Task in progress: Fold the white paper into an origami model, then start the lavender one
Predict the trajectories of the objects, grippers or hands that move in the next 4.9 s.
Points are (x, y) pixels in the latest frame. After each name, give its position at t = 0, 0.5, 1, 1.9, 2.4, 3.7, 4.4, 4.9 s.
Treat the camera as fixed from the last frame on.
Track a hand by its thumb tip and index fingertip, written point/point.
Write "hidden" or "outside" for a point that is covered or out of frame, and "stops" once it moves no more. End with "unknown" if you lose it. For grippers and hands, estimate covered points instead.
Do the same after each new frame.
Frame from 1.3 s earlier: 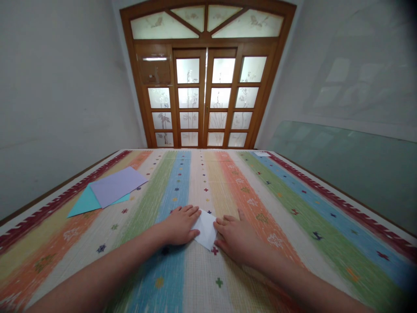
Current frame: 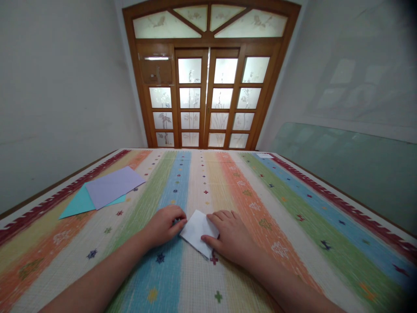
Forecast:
white origami paper: (199, 233) (200, 232) (199, 233) (205, 231) (203, 227) (206, 223) (192, 229) (191, 233)
left hand: (186, 221)/(185, 224) (191, 224)/(193, 209) (195, 215)/(195, 215) (198, 216)/(194, 221) (192, 206)/(192, 219) (189, 205)/(187, 209) (188, 204)/(189, 202) (190, 208)/(192, 205)
right hand: (205, 239)/(208, 220) (204, 242)/(208, 216) (211, 231)/(205, 217) (211, 219)/(213, 216) (209, 223)/(208, 210) (214, 215)/(216, 209) (210, 220)/(210, 218) (209, 227)/(208, 215)

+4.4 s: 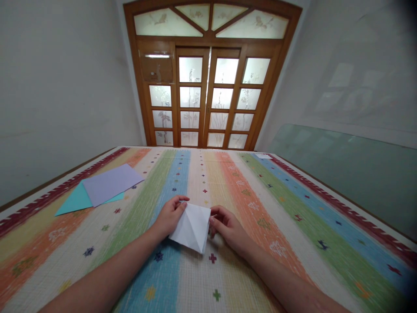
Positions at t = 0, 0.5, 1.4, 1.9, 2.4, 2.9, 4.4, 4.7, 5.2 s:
white origami paper: (192, 227) (190, 232) (195, 231) (200, 231) (198, 231) (197, 230) (203, 235) stops
right hand: (209, 219)/(209, 217) (209, 225)/(208, 213) (212, 222)/(208, 219) (213, 218)/(210, 217) (206, 245)/(204, 233) (207, 235)/(206, 235) (223, 232)/(216, 237) (216, 235)/(219, 240) (211, 223)/(216, 231)

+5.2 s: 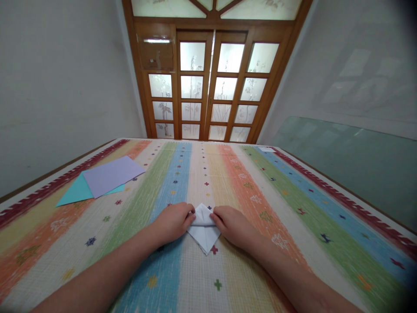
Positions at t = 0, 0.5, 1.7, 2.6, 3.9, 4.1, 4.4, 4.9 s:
white origami paper: (204, 228) (208, 230) (212, 236) stops
left hand: (195, 216)/(194, 217) (201, 225)/(200, 218) (203, 233)/(205, 230) (202, 231)/(208, 220) (208, 234)/(210, 224) stops
right hand: (212, 216)/(217, 223) (215, 217)/(220, 224) (214, 214)/(219, 221) (214, 213)/(219, 220) (216, 222)/(225, 226) (222, 226)/(224, 223) (231, 221)/(230, 222) (232, 224)/(230, 225)

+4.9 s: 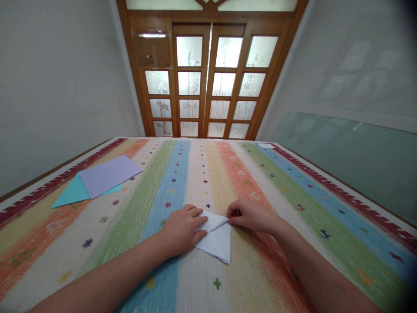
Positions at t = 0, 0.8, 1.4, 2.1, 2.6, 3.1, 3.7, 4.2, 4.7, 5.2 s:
white origami paper: (213, 235) (213, 235) (213, 237) (213, 235) (213, 235) (211, 236) (210, 236) (209, 235) (212, 237) (210, 244)
left hand: (207, 232)/(210, 221) (208, 231)/(209, 223) (208, 232)/(209, 224) (208, 232)/(209, 223) (207, 232)/(209, 223) (202, 235)/(206, 216) (189, 244)/(204, 211) (196, 218)/(200, 206) (203, 238)/(209, 229) (205, 226)/(204, 211)
right hand: (231, 222)/(230, 223) (227, 218)/(229, 222) (217, 228)/(214, 230) (231, 226)/(232, 233) (239, 209)/(238, 215) (215, 228)/(211, 228) (216, 228)/(211, 228) (216, 229)/(211, 228) (217, 228)/(215, 215) (218, 224)/(217, 223)

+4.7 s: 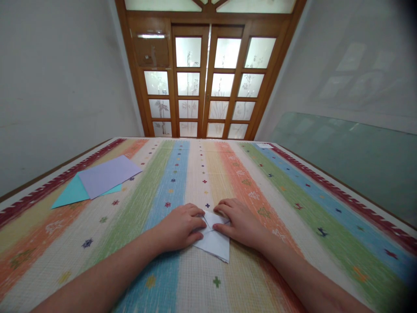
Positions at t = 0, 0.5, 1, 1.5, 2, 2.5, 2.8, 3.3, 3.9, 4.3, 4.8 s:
white origami paper: (212, 236) (209, 243) (206, 205) (213, 195) (208, 207) (210, 208) (209, 218) (209, 220) (207, 225) stops
left hand: (202, 237)/(208, 228) (205, 225)/(204, 210) (192, 196)/(190, 205) (201, 204)/(199, 208) (200, 211)/(199, 209) (195, 208)/(197, 208) (188, 213)/(197, 215) (199, 227)/(209, 225) (200, 224)/(204, 216) (204, 231)/(206, 227) (205, 233)/(207, 226)
right hand: (216, 227)/(214, 214) (217, 223)/(217, 222) (224, 203)/(215, 199) (216, 216)/(214, 213) (218, 213)/(223, 222) (223, 212)/(222, 215) (229, 218)/(221, 219) (219, 227)/(213, 224) (215, 219)/(215, 221) (214, 220)/(208, 220) (215, 218)/(209, 219)

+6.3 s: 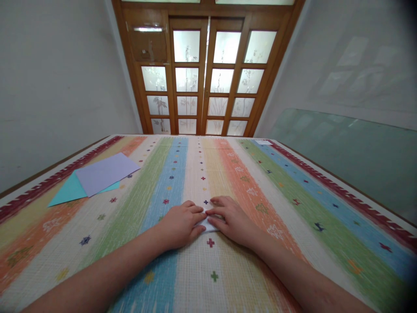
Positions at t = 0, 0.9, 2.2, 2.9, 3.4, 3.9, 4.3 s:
white origami paper: (208, 224) (207, 225) (212, 223) (207, 224) (212, 224) (213, 219) (212, 214)
left hand: (206, 228)/(209, 220) (195, 237)/(211, 217) (209, 242)/(208, 242) (187, 240)/(181, 240) (205, 233)/(206, 225) (206, 233)/(211, 221) (203, 225)/(210, 215)
right hand: (211, 219)/(207, 215) (225, 229)/(211, 215) (233, 230)/(214, 217) (233, 231)/(214, 216) (227, 229)/(208, 217) (222, 199)/(217, 201) (222, 206)/(215, 204)

